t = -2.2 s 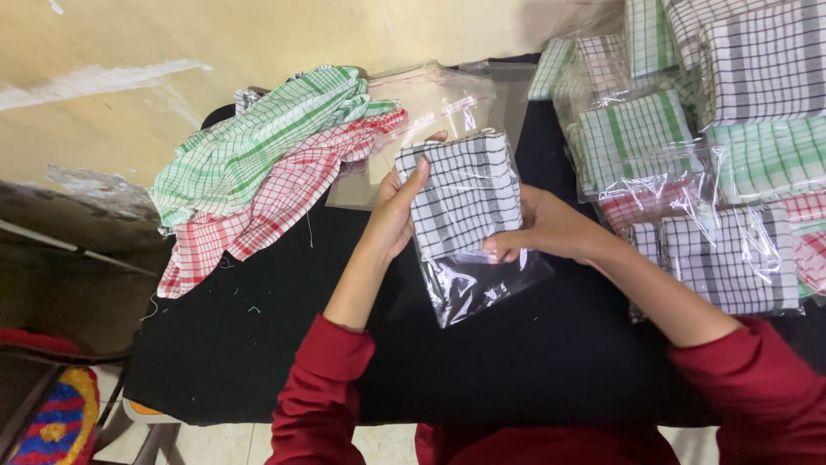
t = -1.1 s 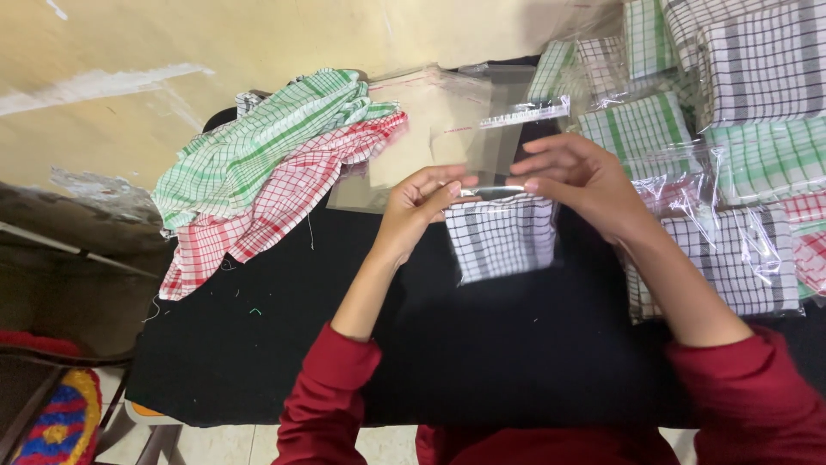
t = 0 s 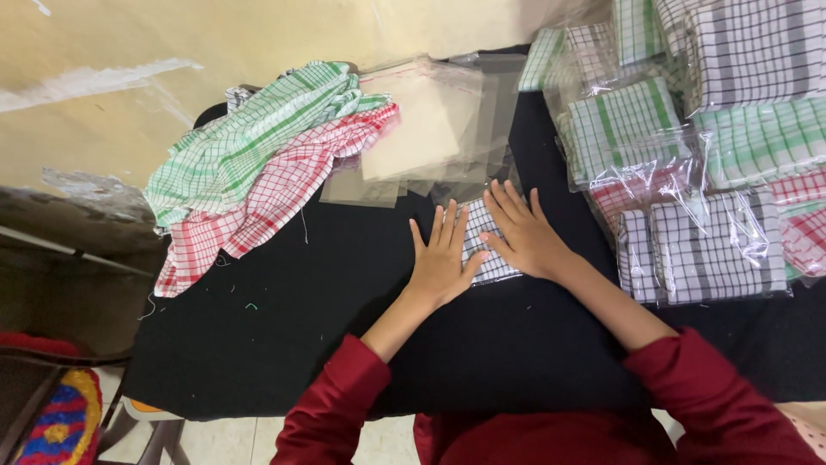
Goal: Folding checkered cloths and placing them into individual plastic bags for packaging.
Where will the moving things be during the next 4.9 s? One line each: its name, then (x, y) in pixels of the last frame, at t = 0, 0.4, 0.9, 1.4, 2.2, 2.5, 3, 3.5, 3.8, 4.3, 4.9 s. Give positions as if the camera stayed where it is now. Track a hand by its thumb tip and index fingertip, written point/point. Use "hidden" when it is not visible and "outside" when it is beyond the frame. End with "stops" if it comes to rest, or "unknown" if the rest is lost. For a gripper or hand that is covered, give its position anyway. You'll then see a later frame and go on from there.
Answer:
black-and-white checkered cloth in clear plastic bag: (485, 242) (490, 238) (532, 217) (779, 47) (757, 41) (753, 33) (738, 44) stops
green-and-white checkered cloth: (245, 141) (245, 141) (245, 141) (245, 141) (235, 144) (233, 138) (272, 187) (348, 197) (401, 229) (428, 284) (440, 287)
left hand: (487, 253)/(465, 210) (459, 232)/(452, 197) (460, 232)/(449, 200) (458, 231)/(445, 198) (241, 181)/(214, 191) (227, 175)/(221, 181) (429, 167)/(434, 153) (395, 230)/(397, 215) (373, 302)/(388, 290) (375, 339)/(370, 338) (299, 206)/(293, 191)
right hand: (482, 238)/(485, 197) (507, 214)/(516, 184) (536, 198)/(560, 175) (732, 27)/outside (749, 2)/outside (721, 8)/outside (484, 162)/(451, 116) (531, 208)/(513, 194) (584, 279)/(563, 267) (544, 297)/(538, 290) (492, 162)/(492, 153)

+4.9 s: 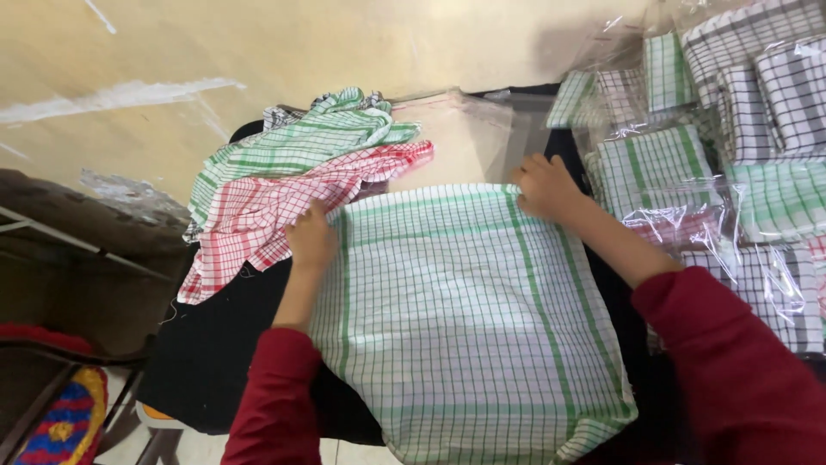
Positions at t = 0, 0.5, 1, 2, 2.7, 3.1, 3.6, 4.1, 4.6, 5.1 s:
left hand: (325, 224)/(320, 209) (318, 180)/(313, 157) (384, 218)/(375, 194) (328, 259)/(308, 237) (307, 297)/(306, 303) (301, 334)/(300, 341) (290, 362)/(303, 362) (286, 373)/(297, 370) (310, 280)/(297, 263) (302, 213)/(294, 200)
right hand: (518, 194)/(518, 185) (535, 169)/(539, 145) (481, 208)/(489, 178) (526, 245)/(541, 213) (567, 451)/(573, 435) (598, 456)/(595, 446) (612, 460)/(594, 453) (615, 452)/(606, 450) (584, 447)/(607, 448) (551, 422)/(553, 410)

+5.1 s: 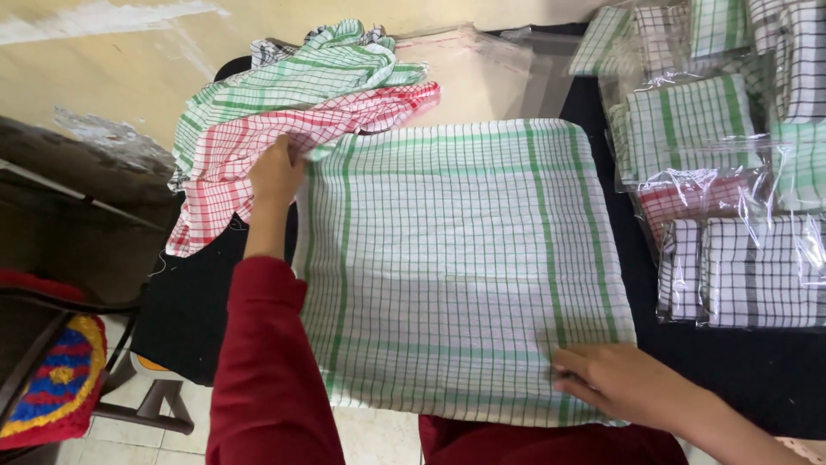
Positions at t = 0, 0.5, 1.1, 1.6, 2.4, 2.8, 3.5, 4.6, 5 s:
green-and-white checkered cloth: (458, 269) (458, 267) (456, 265) (455, 266) (463, 270) (464, 267) (450, 235) (446, 288) (446, 293)
left hand: (298, 162)/(290, 147) (442, 305)/(424, 254) (435, 321)/(415, 274) (380, 323)/(356, 285) (328, 167)/(335, 156) (312, 144)/(307, 144) (292, 117)/(301, 113) (269, 309)/(263, 301) (288, 313)/(266, 294)
right hand: (554, 389)/(556, 377) (487, 334)/(488, 280) (494, 349)/(501, 295) (559, 353)/(571, 297) (557, 146)/(539, 124) (555, 131)/(556, 121) (569, 103)/(585, 106) (613, 383)/(601, 368) (599, 375)/(592, 365)

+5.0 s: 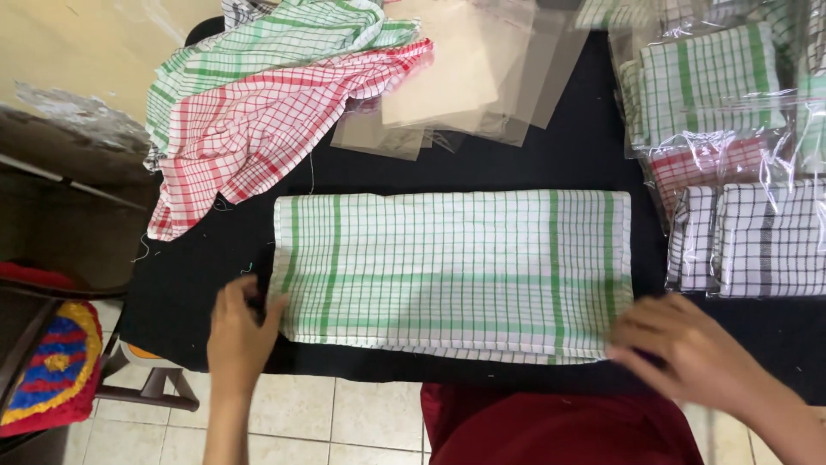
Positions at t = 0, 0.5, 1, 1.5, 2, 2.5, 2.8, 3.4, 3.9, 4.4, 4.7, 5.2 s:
green-and-white checkered cloth: (449, 271) (452, 270) (455, 268) (452, 270) (453, 271) (454, 273) (456, 279) (450, 276) (450, 235) (448, 267) (449, 271) (454, 273)
left hand: (284, 297)/(259, 278) (434, 246)/(421, 201) (291, 248)/(267, 240) (286, 281)/(274, 265) (291, 285)/(301, 271) (279, 304)/(253, 296) (309, 260)/(291, 231) (306, 222)/(313, 190) (277, 180)/(270, 175) (265, 284)/(265, 275) (264, 294)/(269, 288) (383, 251)/(394, 222)
right hand: (610, 352)/(602, 342) (498, 249)/(502, 198) (557, 250)/(558, 205) (577, 341)/(565, 287) (575, 342)/(564, 287) (575, 346)/(566, 287) (581, 293)/(566, 244) (583, 221)/(568, 187) (607, 158)/(608, 156) (635, 296)/(614, 282) (643, 308)/(613, 296) (516, 276)/(502, 250)

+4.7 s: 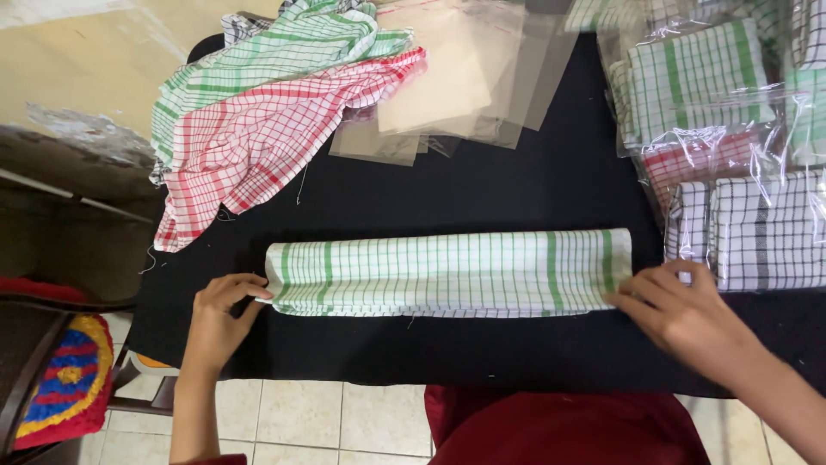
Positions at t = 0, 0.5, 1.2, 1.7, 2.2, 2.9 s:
green-and-white checkered cloth: (447, 274) (451, 275) (450, 274) (453, 275) (460, 268) (476, 211)
left hand: (266, 303)/(271, 297) (380, 256)/(389, 227) (343, 263)/(315, 233) (294, 270)/(275, 246) (278, 281)/(264, 278) (361, 329)/(326, 317)
right hand: (640, 304)/(610, 293) (512, 276)/(497, 251) (538, 267)/(551, 216) (583, 265)/(583, 218) (629, 230)/(617, 223) (416, 257)/(383, 231)

